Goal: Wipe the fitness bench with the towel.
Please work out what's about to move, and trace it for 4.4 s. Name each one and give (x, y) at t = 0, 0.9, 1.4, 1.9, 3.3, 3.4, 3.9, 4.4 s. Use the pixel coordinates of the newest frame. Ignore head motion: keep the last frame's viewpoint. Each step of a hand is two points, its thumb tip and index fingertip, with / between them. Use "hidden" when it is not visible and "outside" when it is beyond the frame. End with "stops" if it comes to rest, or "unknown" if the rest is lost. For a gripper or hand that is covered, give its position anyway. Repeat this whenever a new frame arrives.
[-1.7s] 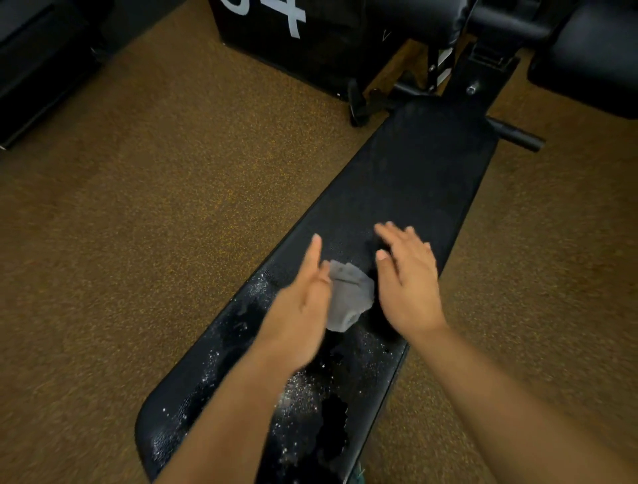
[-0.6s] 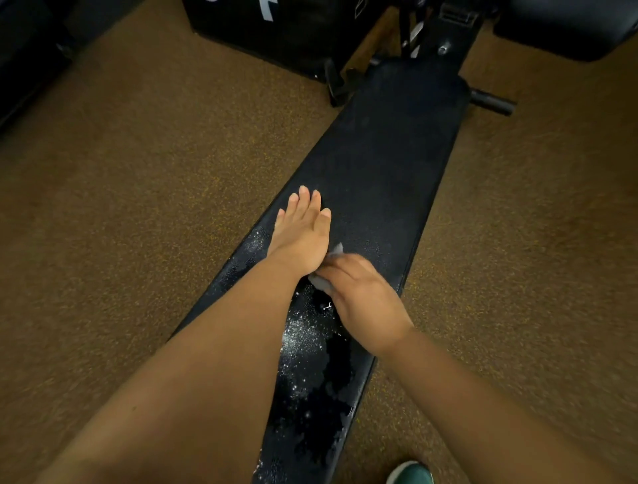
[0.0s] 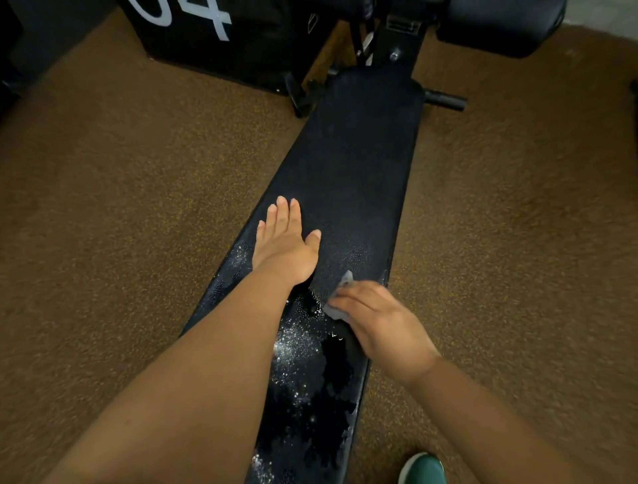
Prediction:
small gray towel: (341, 298) (375, 273) (336, 337) (365, 338) (335, 316) (329, 309) (296, 265) (271, 251)
left hand: (311, 229)/(290, 198) (356, 239)/(316, 202) (348, 225)/(317, 203) (381, 361)/(364, 322) (325, 331)/(339, 319) (318, 322)/(332, 311) (286, 281)/(292, 270) (266, 268)/(269, 258)
right hand: (343, 316)/(333, 299) (376, 281)/(376, 258) (332, 346)/(339, 307) (356, 249)/(348, 223) (344, 246)/(342, 222) stops

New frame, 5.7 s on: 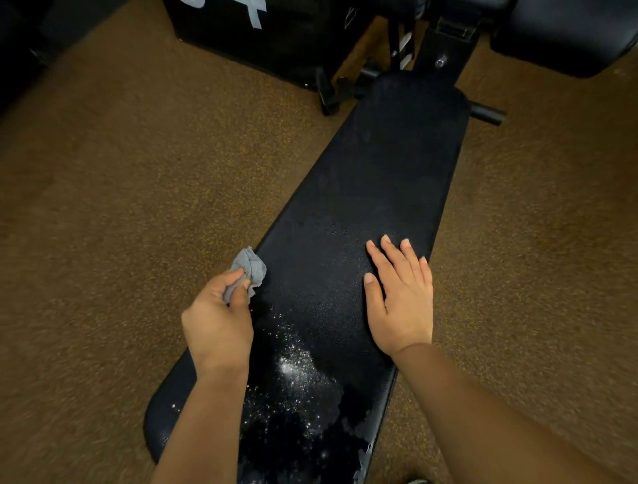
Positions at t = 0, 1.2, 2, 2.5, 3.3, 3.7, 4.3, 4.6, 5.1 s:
small gray towel: (246, 272) (287, 314) (283, 327) (306, 335) (336, 379) (331, 398) (373, 393) (364, 397) (385, 354)
left hand: (240, 284)/(238, 270) (269, 260)/(288, 249) (272, 265)/(291, 249) (288, 288)/(284, 249) (292, 290)/(285, 249) (316, 311)/(286, 249) (313, 308)/(287, 251) stops
right hand: (372, 272)/(371, 242) (285, 346)/(269, 301) (277, 344)/(275, 319) (312, 349)/(297, 324) (351, 383)/(330, 369) (346, 414)/(324, 392) (391, 411)/(372, 380) (369, 422)/(360, 390) (390, 374)/(382, 345)

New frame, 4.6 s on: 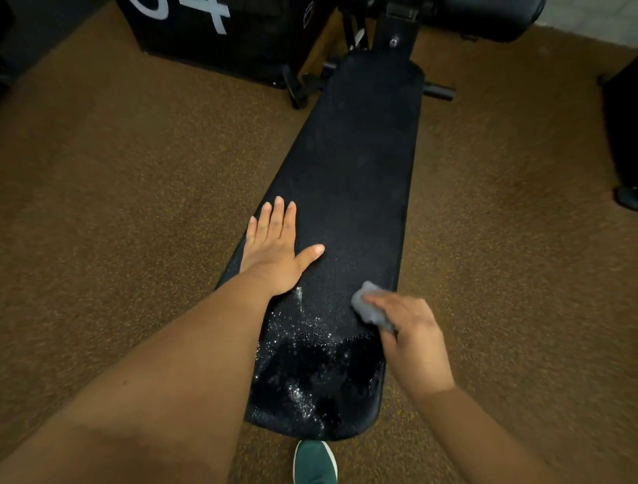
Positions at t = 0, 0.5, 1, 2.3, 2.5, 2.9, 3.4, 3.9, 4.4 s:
small gray towel: (373, 305) (385, 271) (383, 316) (325, 323) (324, 305) (331, 304) (303, 285) (281, 274) (278, 272)
left hand: (318, 243)/(289, 200) (319, 243)/(289, 199) (320, 241)/(290, 197) (313, 276)/(325, 256) (360, 341)/(363, 305) (337, 340)/(351, 330) (279, 314)/(303, 300) (262, 299)/(284, 288) (264, 301)/(283, 285)
right hand: (379, 325)/(368, 299) (391, 286)/(381, 264) (387, 320)/(382, 297) (355, 305)/(355, 297) (396, 317)/(401, 295) (383, 325)/(393, 298) (383, 324)/(393, 298) (383, 325)/(394, 299) (334, 299)/(359, 272)

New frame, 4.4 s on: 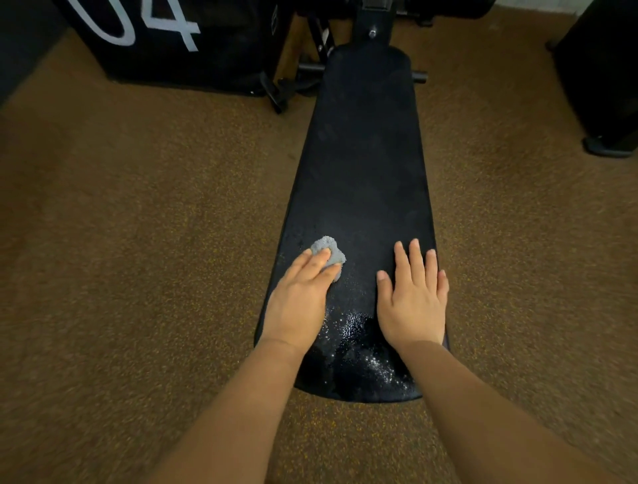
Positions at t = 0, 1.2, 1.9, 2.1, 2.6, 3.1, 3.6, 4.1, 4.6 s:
small gray towel: (326, 257) (286, 269) (277, 291) (297, 302) (324, 308) (327, 326) (341, 323) (288, 342) (328, 370)
left hand: (319, 287)/(333, 269) (291, 301)/(297, 275) (290, 322)/(297, 293) (323, 330)/(328, 301) (357, 327)/(362, 285) (304, 280)/(306, 253) (295, 280)/(308, 259) (277, 262)/(310, 260) (309, 291)/(310, 258)
right hand: (386, 271)/(401, 243) (381, 271)/(401, 244) (381, 272)/(401, 245) (381, 270)/(401, 244) (386, 267)/(394, 242) (319, 348)/(313, 308) (341, 338)/(334, 309) (271, 356)/(267, 342) (333, 391)/(313, 383)

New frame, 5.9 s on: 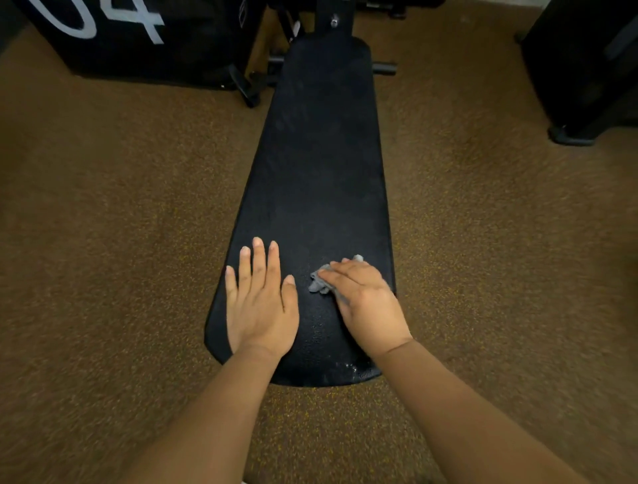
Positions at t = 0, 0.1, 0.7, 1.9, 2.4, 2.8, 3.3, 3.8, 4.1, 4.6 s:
small gray towel: (333, 277) (337, 279) (375, 288) (361, 355) (309, 389) (316, 389) (412, 330) (441, 322) (395, 205) (389, 268)
left hand: (283, 274)/(265, 239) (285, 273)/(268, 240) (286, 275)/(270, 241) (286, 276)/(268, 243) (285, 276)/(267, 243) (286, 276)/(269, 243) (383, 292)/(373, 253) (377, 292)/(375, 255) (376, 291)/(370, 257) (374, 288)/(360, 251)
right hand: (335, 286)/(324, 274) (346, 287)/(330, 278) (382, 295)/(368, 280) (361, 368)/(363, 340) (315, 397)/(310, 367) (318, 394)/(308, 374) (409, 325)/(407, 307) (437, 312)/(435, 296) (395, 197)/(392, 186) (392, 273)/(388, 252)

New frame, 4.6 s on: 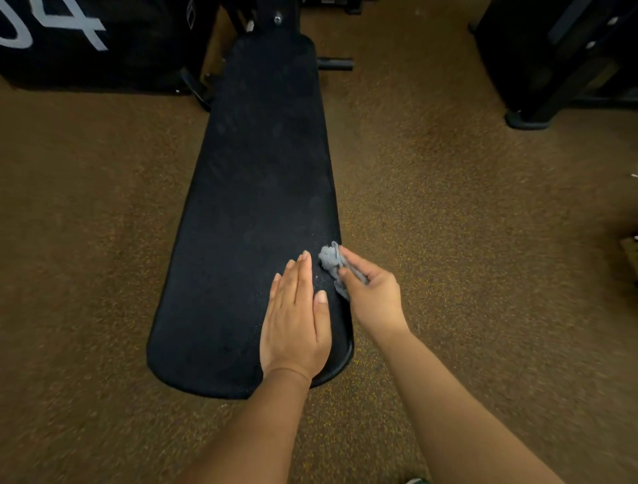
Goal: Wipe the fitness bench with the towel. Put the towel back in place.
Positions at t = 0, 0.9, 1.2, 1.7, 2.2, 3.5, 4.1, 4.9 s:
small gray towel: (339, 267) (275, 362) (272, 359) (269, 379) (271, 346) (290, 343) (294, 337) outside
left hand: (318, 291)/(304, 254) (195, 325)/(207, 291) (238, 348)/(227, 307) (273, 366)/(263, 347) (242, 356)/(248, 337) (267, 361)/(261, 304) (302, 363)/(278, 286) outside
right hand: (341, 272)/(337, 252) (277, 369)/(301, 323) (309, 364)/(323, 335) (282, 382)/(293, 350) (286, 356)/(293, 333) (300, 329)/(317, 309) (301, 332)/(306, 321) outside

